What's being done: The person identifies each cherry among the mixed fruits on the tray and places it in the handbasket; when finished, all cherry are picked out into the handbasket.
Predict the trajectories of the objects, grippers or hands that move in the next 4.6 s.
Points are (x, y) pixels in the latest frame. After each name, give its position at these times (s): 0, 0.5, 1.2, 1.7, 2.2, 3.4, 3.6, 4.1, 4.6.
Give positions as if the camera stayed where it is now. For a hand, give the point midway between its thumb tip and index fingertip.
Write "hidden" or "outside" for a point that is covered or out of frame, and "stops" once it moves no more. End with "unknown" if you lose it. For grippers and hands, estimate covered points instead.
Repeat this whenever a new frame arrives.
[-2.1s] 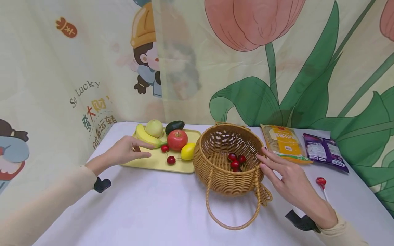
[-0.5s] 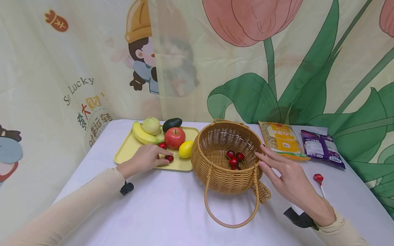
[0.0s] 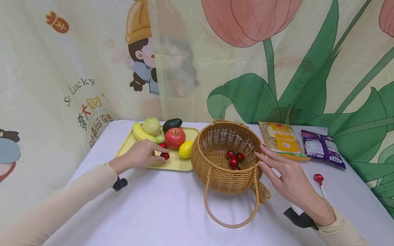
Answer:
dark red cherry: (165, 156) (163, 141) (206, 129) (229, 139) (235, 154) (213, 162) stops
left hand: (166, 157) (165, 143) (206, 131) (231, 141) (236, 155) (237, 158) (237, 158) (237, 157) (239, 143)

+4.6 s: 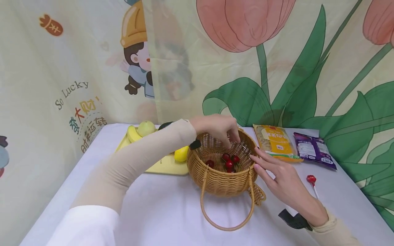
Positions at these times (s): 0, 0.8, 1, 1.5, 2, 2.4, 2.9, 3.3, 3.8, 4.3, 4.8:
bright red cherry: (157, 150) (157, 150) (157, 150) (157, 150) (159, 151) (159, 151) (158, 152) (152, 145) (173, 121) (207, 123) (230, 142)
left hand: (234, 146) (161, 141) (153, 149) (155, 151) (157, 153) (157, 153) (157, 153) (150, 148) (170, 122) (205, 124) (230, 142)

